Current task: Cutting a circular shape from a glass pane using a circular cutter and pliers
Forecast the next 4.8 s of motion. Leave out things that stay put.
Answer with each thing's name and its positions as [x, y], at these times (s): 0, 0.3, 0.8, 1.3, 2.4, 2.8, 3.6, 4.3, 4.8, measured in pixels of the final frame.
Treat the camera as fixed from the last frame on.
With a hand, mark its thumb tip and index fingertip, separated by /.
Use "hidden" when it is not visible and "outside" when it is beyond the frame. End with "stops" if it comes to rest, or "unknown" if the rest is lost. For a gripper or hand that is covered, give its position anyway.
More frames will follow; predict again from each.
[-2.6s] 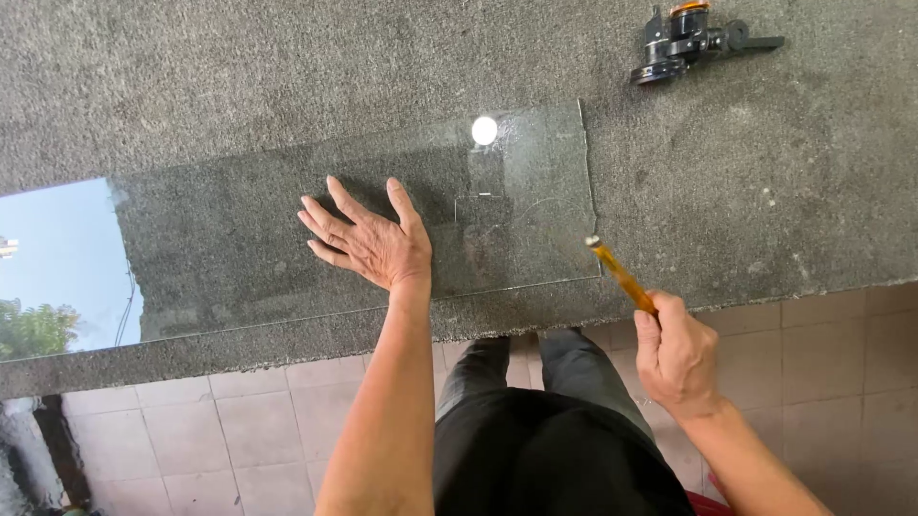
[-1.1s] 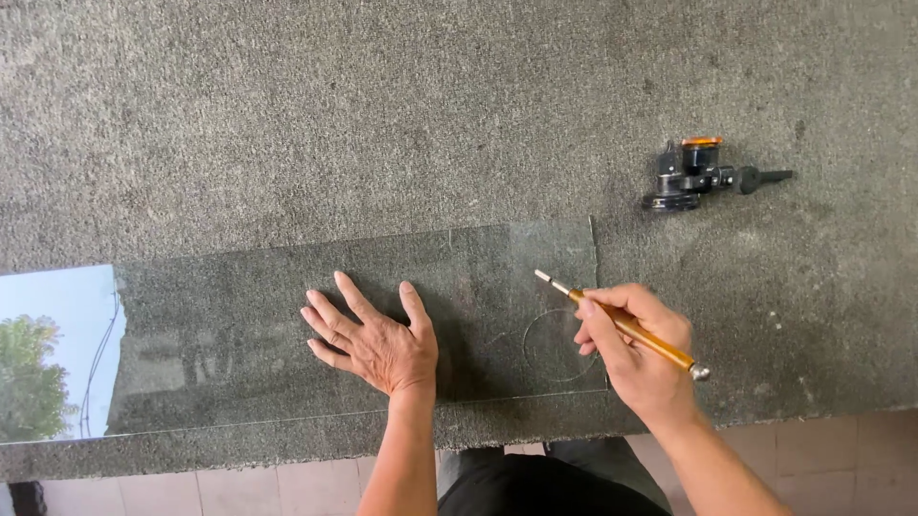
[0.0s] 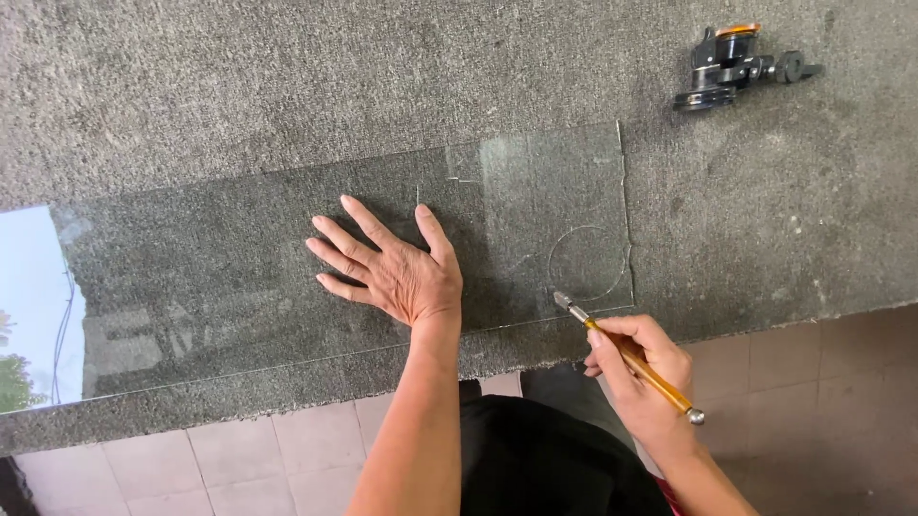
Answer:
amber-handled pen glass cutter: [628, 357] [609, 359] [599, 357] [639, 304] [614, 183] [605, 174] [609, 179] [599, 196] [603, 213]
right hand: [595, 336]/[596, 330] [584, 333]/[587, 335] [571, 325]/[580, 337] [607, 273]/[608, 288] [585, 152]/[594, 165] [580, 144]/[587, 157] [578, 151]/[581, 156] [575, 166]/[581, 182] [578, 187]/[584, 198]

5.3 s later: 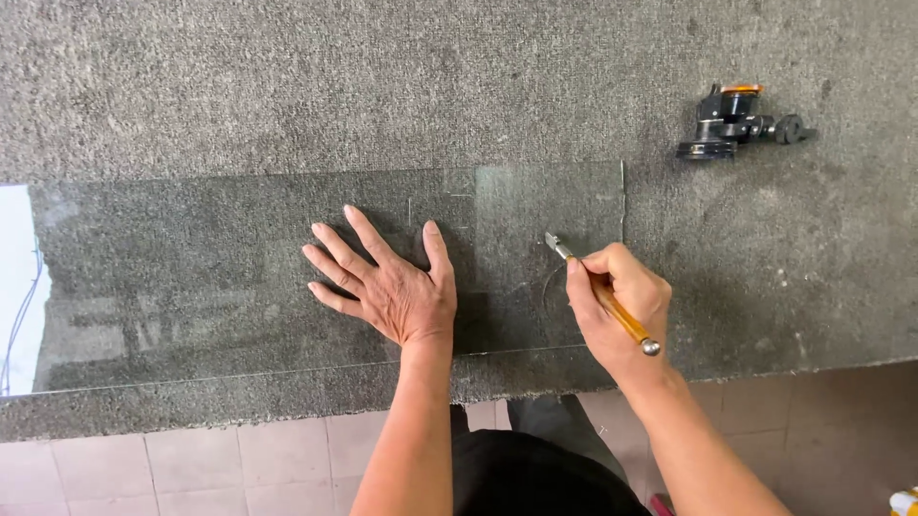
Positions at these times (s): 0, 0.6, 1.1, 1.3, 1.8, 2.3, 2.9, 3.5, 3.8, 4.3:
amber-handled pen glass cutter: [602, 292] [595, 312] [601, 332] [713, 347] [642, 315] [700, 350] [663, 323] [740, 399] [747, 344] [633, 293]
long clear glass pane: [287, 271] [287, 271] [287, 271] [287, 271] [225, 295] [229, 255] [244, 272] [284, 283] [300, 308] [287, 310]
left hand: [429, 226]/[346, 210] [429, 227]/[345, 210] [432, 230]/[347, 215] [416, 301]/[347, 291] [437, 335]/[449, 354] [421, 313]/[443, 329] [426, 283]/[439, 299] [436, 337]/[467, 341] [434, 369]/[464, 368] [436, 378]/[463, 376]
right hand: [583, 262]/[585, 275] [572, 277]/[580, 296] [576, 304]/[584, 318] [675, 312]/[671, 317] [628, 306]/[623, 324] [672, 338]/[667, 349] [626, 300]/[630, 310] [736, 388]/[716, 355] [741, 324]/[702, 334] [654, 281]/[625, 286]

